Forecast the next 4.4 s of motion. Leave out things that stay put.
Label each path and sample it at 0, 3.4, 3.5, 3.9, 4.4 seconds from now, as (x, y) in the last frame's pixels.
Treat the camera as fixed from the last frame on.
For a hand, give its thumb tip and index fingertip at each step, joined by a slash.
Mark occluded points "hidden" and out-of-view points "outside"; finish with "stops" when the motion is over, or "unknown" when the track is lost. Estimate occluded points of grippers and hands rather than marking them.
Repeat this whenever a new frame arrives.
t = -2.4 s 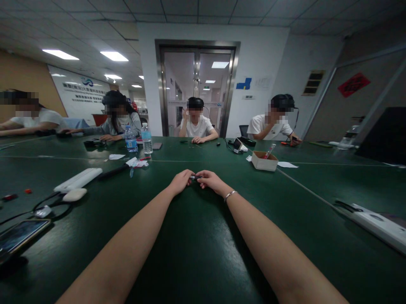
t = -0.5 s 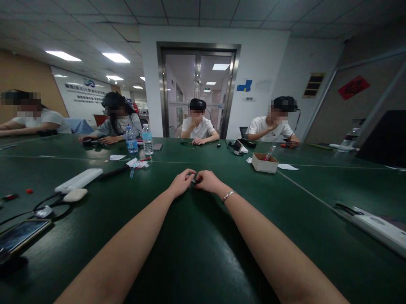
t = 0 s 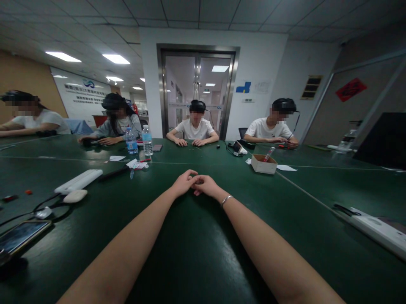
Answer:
left hand: (199, 178)/(198, 176) (196, 179)/(191, 179) (196, 179)/(191, 180) (192, 177)/(189, 179) (193, 175)/(191, 176)

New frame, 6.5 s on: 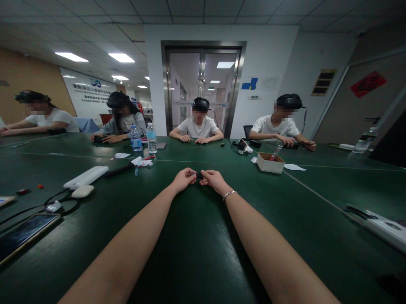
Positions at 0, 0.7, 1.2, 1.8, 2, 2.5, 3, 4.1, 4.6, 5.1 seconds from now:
left hand: (197, 177)/(197, 174) (198, 176)/(196, 175) (198, 175)/(196, 177) (198, 172)/(195, 178) (198, 172)/(195, 178) (197, 170)/(195, 178) stops

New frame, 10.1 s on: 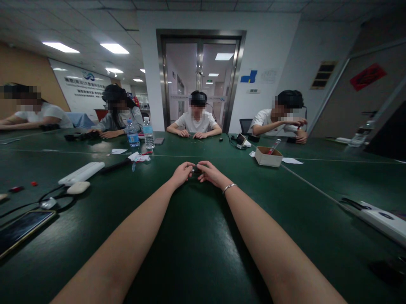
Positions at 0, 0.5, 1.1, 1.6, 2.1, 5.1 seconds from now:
right hand: (197, 169)/(198, 164) (197, 168)/(198, 166) (199, 170)/(198, 167) (200, 170)/(198, 167) (194, 178)/(194, 173) (198, 171)/(198, 168)

